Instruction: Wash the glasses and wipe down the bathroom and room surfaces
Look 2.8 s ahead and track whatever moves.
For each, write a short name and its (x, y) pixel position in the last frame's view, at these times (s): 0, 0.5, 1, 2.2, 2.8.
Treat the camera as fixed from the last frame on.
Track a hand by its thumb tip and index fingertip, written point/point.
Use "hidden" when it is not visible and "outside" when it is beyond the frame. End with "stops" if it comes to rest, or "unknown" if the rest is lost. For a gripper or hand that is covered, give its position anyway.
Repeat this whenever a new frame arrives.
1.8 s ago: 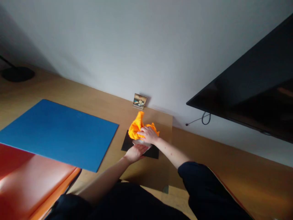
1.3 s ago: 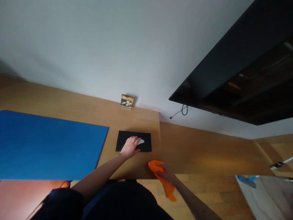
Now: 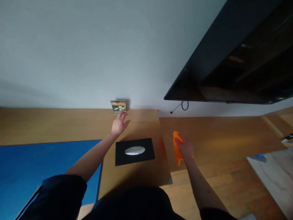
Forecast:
orange cleaning cloth: (178, 147) (151, 129) (130, 116) (180, 189) (179, 172)
black tissue box: (135, 152) (135, 152) (135, 152) (146, 113) (135, 120)
picture card in acrylic stand: (119, 107) (112, 97) (111, 108) (118, 106) (118, 106)
left hand: (129, 120)/(128, 115) (105, 92)/(105, 95) (108, 103)/(107, 106) (140, 119)/(140, 113) (132, 126)/(128, 120)

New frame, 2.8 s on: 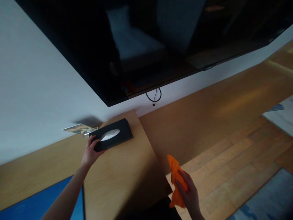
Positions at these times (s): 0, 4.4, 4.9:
orange cleaning cloth: (177, 182) (180, 181) (160, 168)
black tissue box: (111, 136) (119, 122) (123, 123)
picture card in acrylic stand: (81, 130) (81, 130) (90, 129)
left hand: (106, 147)/(100, 141) (111, 135)/(107, 128) unknown
right hand: (177, 180)/(177, 172) (182, 175)/(184, 169) unknown

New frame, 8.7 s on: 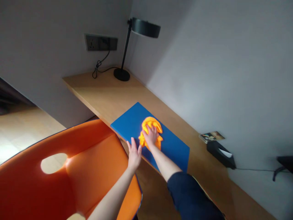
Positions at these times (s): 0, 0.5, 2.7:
orange cleaning cloth: (151, 133) (167, 167) outside
left hand: (139, 145)/(132, 139) (125, 134)/(115, 126) (122, 181)/(121, 183)
right hand: (144, 132)/(147, 128) (162, 176)/(160, 167) outside/(109, 210)

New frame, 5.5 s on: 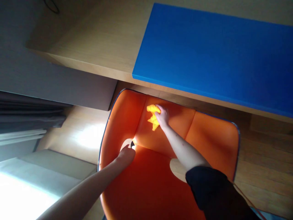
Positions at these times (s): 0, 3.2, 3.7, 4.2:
orange cleaning cloth: (153, 116) (174, 144) (172, 155) (185, 183)
orange chair: (165, 156) (218, 162) (186, 157) (185, 179)
left hand: (129, 155)/(132, 154) (147, 145)/(142, 139) (146, 142)/(142, 137) (106, 117)/(116, 114)
right hand: (157, 112)/(155, 105) (175, 153)/(171, 150) (167, 153)/(170, 153) (195, 199)/(204, 167)

